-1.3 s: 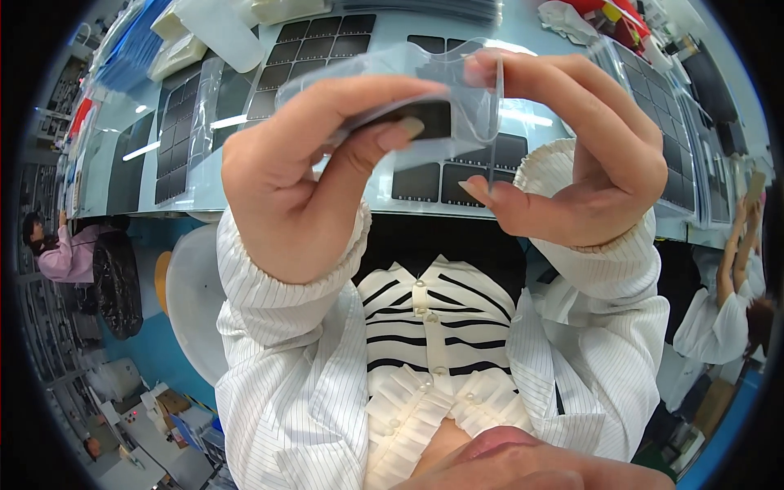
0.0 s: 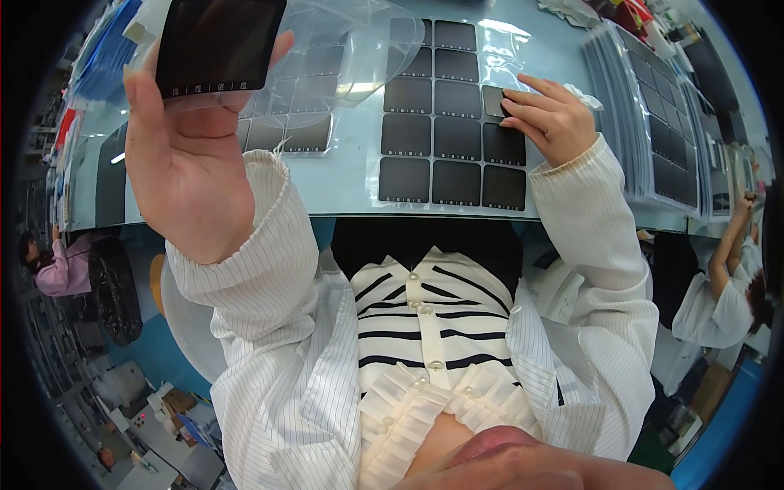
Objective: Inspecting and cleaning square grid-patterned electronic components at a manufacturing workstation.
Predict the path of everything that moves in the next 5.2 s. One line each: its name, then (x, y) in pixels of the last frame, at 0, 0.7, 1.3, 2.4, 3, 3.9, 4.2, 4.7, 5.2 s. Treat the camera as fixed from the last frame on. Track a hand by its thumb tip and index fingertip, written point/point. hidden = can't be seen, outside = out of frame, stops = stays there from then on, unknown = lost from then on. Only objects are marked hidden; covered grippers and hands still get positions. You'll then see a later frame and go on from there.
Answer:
black square panel: (220, 44) (285, 18) (574, 15) (556, 54) (502, 73) stops
clear plastic sleeve: (337, 55) (418, 57) (201, 77) (125, 286) hidden hidden hidden hidden hidden
left hand: (119, 94)/(180, 13) (135, 71)/outside (625, 192)/(557, 170) (94, 372)/(86, 360) (183, 336)/(181, 335) (151, 274)/(144, 275) (147, 213)/(136, 208) (174, 212)/(174, 216) (177, 195)/(191, 203)
right hand: (512, 118)/(512, 103) (516, 110)/(524, 70) (508, 128)/outside (546, 79)/(553, 32) (511, 87)/(510, 67) (513, 88)/(511, 71) (513, 84)/(512, 44) (206, 196)/(191, 183) (192, 194)/(187, 184)

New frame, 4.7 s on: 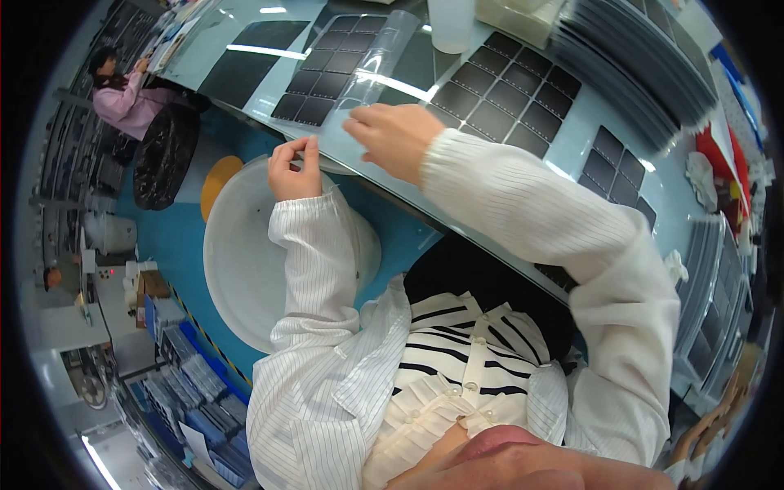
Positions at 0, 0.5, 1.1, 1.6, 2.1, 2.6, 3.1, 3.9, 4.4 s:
black square panel: (314, 111) (314, 111) (310, 101) (331, 13) (526, 83) (646, 188) (647, 186) (647, 188) hidden
plastic sleeve of black panels: (341, 70) (341, 81) (351, 59) (308, 79) (344, 60) stops
left hand: (314, 139)/(309, 142) (331, 127)/(336, 144) (321, 120)/(322, 116) (296, 124)/(296, 129) (299, 108)/(289, 97) (285, 104)/(296, 94) (524, 224)/(532, 221) (535, 256)/(546, 219) (545, 233)/(548, 208)
right hand: (370, 152)/(363, 130) (357, 140)/(355, 128) (336, 101)/(338, 99) (351, 10)/(354, 13) (683, 213)/(684, 206) (651, 206)/(652, 202) (654, 205)/(654, 201) (655, 208)/(658, 195) (634, 310)/(652, 285)

